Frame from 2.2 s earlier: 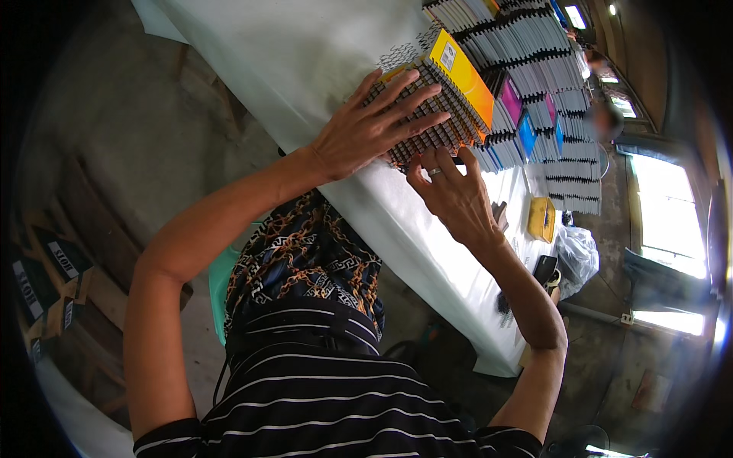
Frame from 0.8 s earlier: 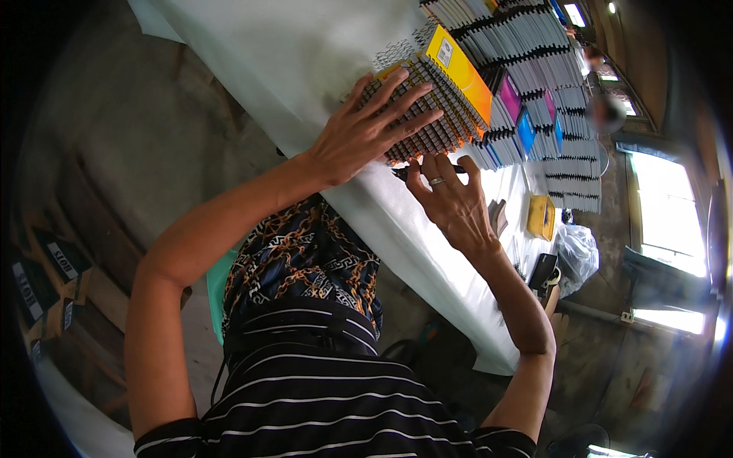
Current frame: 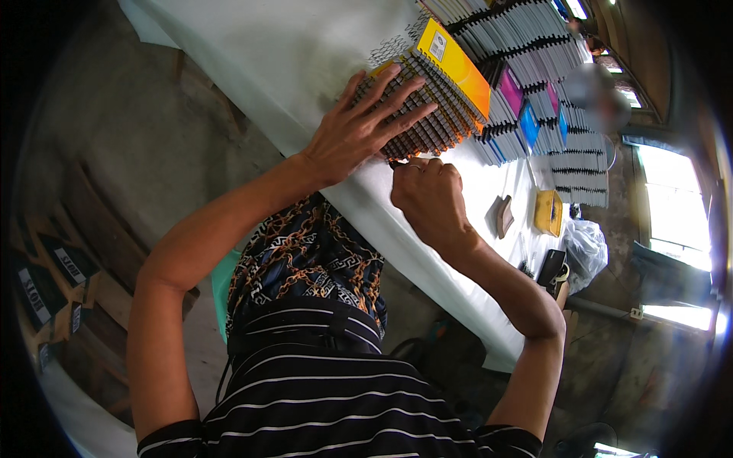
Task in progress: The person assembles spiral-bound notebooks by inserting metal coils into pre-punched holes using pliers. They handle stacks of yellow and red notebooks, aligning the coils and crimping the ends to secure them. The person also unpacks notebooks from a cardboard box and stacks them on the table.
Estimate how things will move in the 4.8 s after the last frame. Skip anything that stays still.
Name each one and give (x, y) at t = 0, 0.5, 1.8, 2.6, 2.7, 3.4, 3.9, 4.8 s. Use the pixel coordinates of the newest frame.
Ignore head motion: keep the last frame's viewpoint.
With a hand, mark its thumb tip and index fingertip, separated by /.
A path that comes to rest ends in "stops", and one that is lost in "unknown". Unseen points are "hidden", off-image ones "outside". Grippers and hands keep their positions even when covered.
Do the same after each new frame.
stack of yellow-orange spiral notebooks: (421, 92) (421, 92) (411, 103) (465, 97) (457, 96) (448, 90) (456, 98) (515, 130)
blue-handled pliers: (410, 167) (457, 218) (459, 225) (459, 225) (459, 225) (459, 225) (459, 225) (439, 219)
left hand: (394, 154)/(435, 106) (369, 141)/(336, 110) (428, 31)/(394, 64) (487, 56)/(459, 61) (481, 77)/(460, 69) outside outside/(362, 20) (366, 159)/(391, 157)
right hand: (420, 193)/(420, 187) (459, 224)/(473, 208) (400, 172)/(412, 159) (371, 121)/(433, 88) (403, 120)/(465, 100) (456, 97)/(484, 84) (486, 99)/(456, 95) (448, 225)/(459, 209)

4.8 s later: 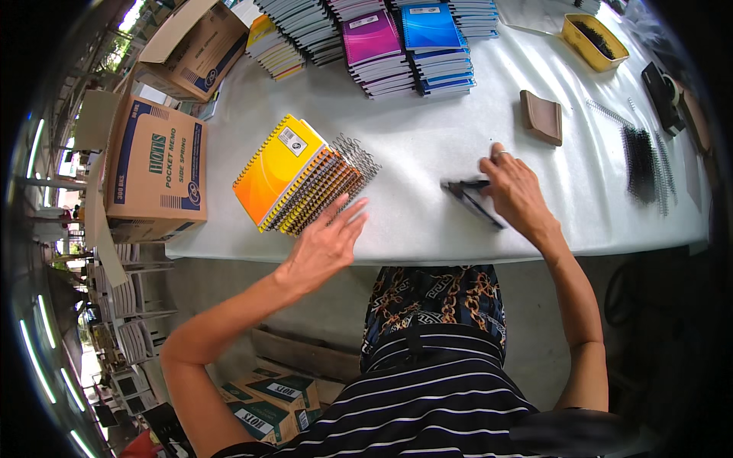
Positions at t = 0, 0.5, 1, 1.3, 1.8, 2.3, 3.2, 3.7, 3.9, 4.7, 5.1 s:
blue-handled pliers: (471, 195) (433, 158) (446, 182) (457, 167) (372, 201) (341, 197) (344, 200) (346, 203) (347, 196) (352, 204) (356, 193)
left hand: (343, 235)/(360, 213) (330, 223)/(353, 199) (351, 206)/(383, 177) (346, 154)/(382, 99) (341, 154)/(388, 110) (342, 144)/(373, 113) (345, 147)/(383, 109) (344, 148)/(385, 114) (344, 150)/(384, 117) (352, 155)/(389, 131) (352, 158)/(382, 143)
right hand: (487, 190)/(481, 165) (440, 169)/(448, 152) (441, 203)/(442, 166) (446, 182)/(449, 143) (399, 171)/(360, 202) (366, 157)/(323, 213) (368, 161)/(324, 213) (368, 165)/(329, 217) (369, 162)/(332, 212) (375, 172)/(343, 224) (374, 166)/(349, 215)

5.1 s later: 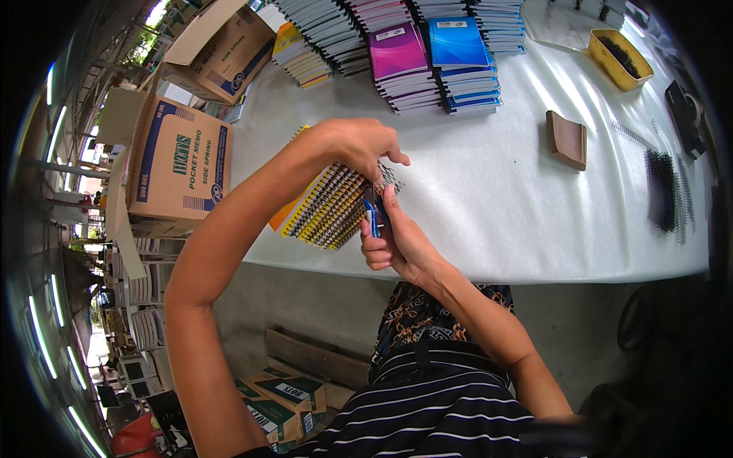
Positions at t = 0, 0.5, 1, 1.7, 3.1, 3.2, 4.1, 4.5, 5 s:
blue-handled pliers: (374, 213) (380, 227) (381, 225) (381, 215) (387, 233) (388, 232) (385, 238) (389, 231) (394, 234)
left hand: (372, 176)/(403, 161) (369, 177)/(391, 170) (369, 179)/(388, 172) (372, 182)/(387, 172) (381, 187)/(397, 173) (380, 187)/(397, 170) (379, 185)/(384, 179) (384, 183)/(387, 176) (390, 183)/(390, 178)
right hand: (394, 185)/(366, 234) (401, 191)/(366, 237) (401, 189)/(366, 235) (396, 188)/(370, 234) (404, 200)/(370, 243) (405, 198)/(371, 243) (400, 202)/(368, 247) (406, 203)/(379, 249) (411, 201)/(379, 242)

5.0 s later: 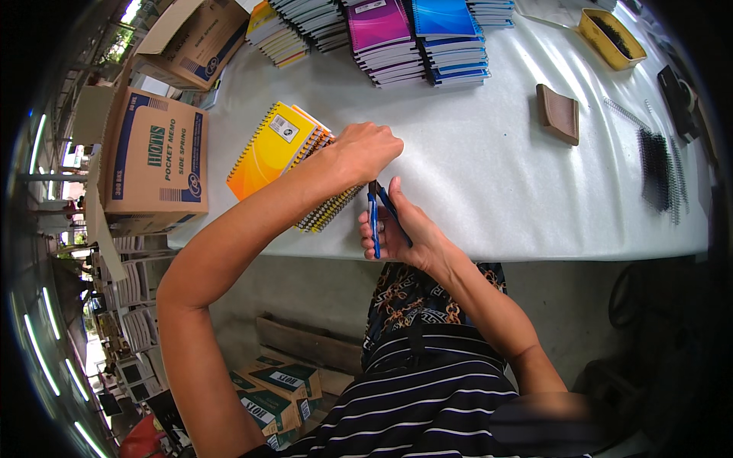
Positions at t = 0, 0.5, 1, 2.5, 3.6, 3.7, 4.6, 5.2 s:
stack of yellow-orange spiral notebooks: (293, 168) (293, 168) (293, 168) (293, 168) (292, 183) (290, 187) (293, 150) (293, 150)
blue-handled pliers: (380, 213) (380, 204) (381, 214) (526, 169) (526, 169) (526, 169) (506, 172) (319, 121)
left hand: (374, 159)/(374, 154) (374, 160)/(378, 153) (374, 160)/(379, 152) (364, 251)/(352, 226) (321, 236)/(296, 229) (319, 239)/(295, 233) (284, 193)/(241, 185) (316, 131)/(300, 109)
right hand: (397, 177)/(365, 222) (399, 177)/(376, 220) (393, 178)/(364, 221) (411, 196)/(415, 177) (618, 23)/(630, 29) (616, 25)/(628, 29) (514, 190)/(507, 157) (353, 98)/(320, 113)

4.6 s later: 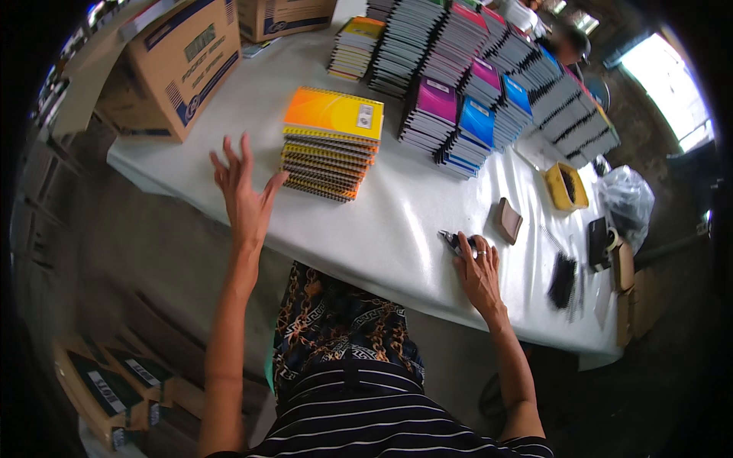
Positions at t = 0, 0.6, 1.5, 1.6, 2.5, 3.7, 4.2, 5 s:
blue-handled pliers: (459, 244) (396, 135) (388, 142) (386, 144) (385, 152) (378, 161) (376, 165) (366, 167)
left hand: (285, 170)/(257, 137) (361, 139)/(354, 116) (359, 152)/(356, 116) (362, 153)/(361, 117) (350, 157)/(358, 113) (350, 160)/(362, 108) (351, 167)/(363, 109) (351, 172)/(364, 107)
right hand: (456, 261)/(461, 235) (415, 137)/(392, 131) (411, 140)/(398, 133) (414, 142)/(402, 135) (408, 145)/(391, 141) (407, 163)/(401, 154) (401, 157)/(382, 151) (387, 160)/(377, 155)

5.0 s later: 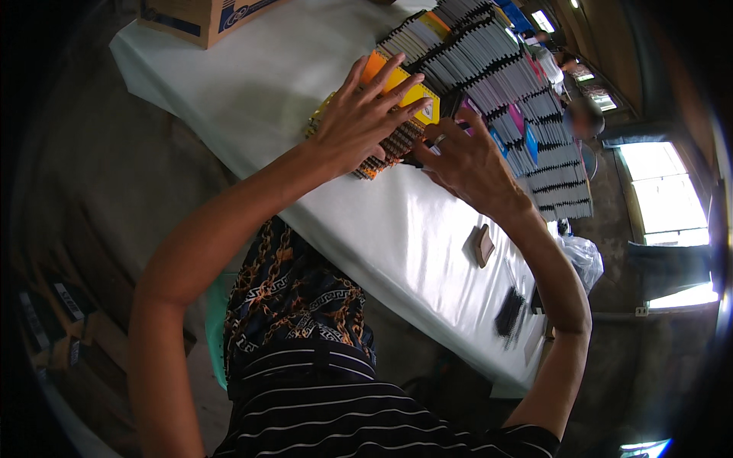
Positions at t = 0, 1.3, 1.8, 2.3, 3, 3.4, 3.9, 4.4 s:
blue-handled pliers: (418, 159) (424, 163) (406, 167) (407, 168) (396, 174) (393, 173) stops
left hand: (381, 153)/(433, 103) (384, 152)/(430, 103) (380, 155)/(429, 108) (377, 158)/(432, 115) (368, 158)/(423, 119) (364, 159)/(414, 125) unknown
right hand: (433, 159)/(426, 151) (435, 163)/(433, 154) (424, 183)/(425, 179) (416, 172)/(410, 164) (413, 187)/(409, 176) (403, 182)/(394, 171) stops

